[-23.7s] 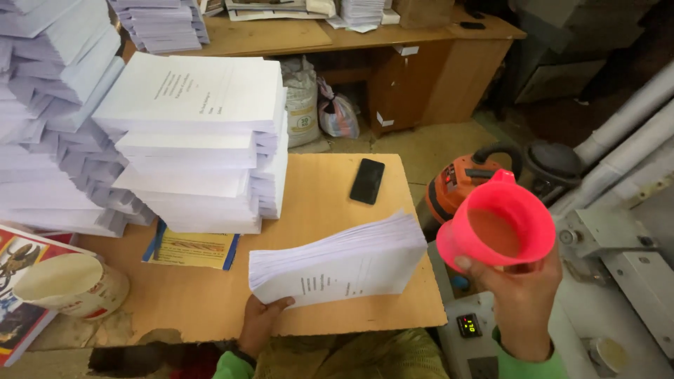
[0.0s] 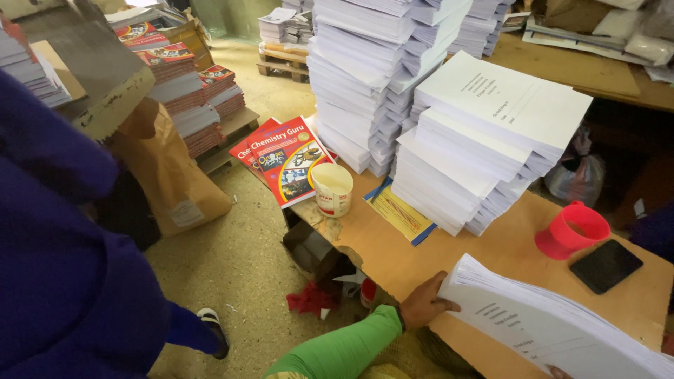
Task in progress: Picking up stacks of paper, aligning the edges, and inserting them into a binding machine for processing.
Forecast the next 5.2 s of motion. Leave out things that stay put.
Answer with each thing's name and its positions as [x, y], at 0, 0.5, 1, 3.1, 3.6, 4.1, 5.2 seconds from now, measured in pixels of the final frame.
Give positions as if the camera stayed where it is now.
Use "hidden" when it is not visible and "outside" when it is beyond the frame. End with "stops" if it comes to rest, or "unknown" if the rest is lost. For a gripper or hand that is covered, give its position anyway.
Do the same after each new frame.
stack of white printed sheets: [553, 332] [554, 332] [558, 328] [543, 315] [609, 375] [545, 321] [542, 326]

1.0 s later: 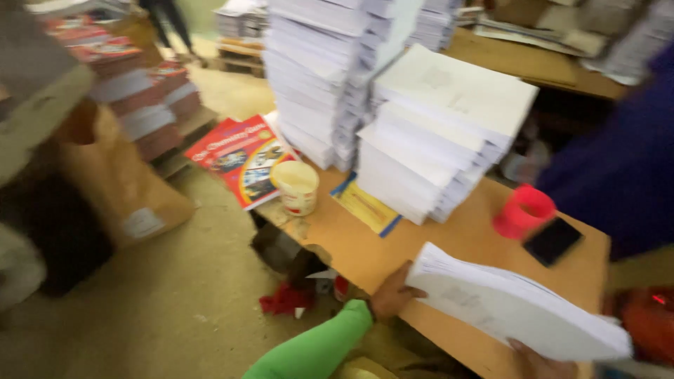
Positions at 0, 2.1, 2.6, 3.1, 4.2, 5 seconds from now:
stack of white printed sheets: [516, 305] [503, 294] [561, 343] [504, 300] [502, 304] [463, 335]

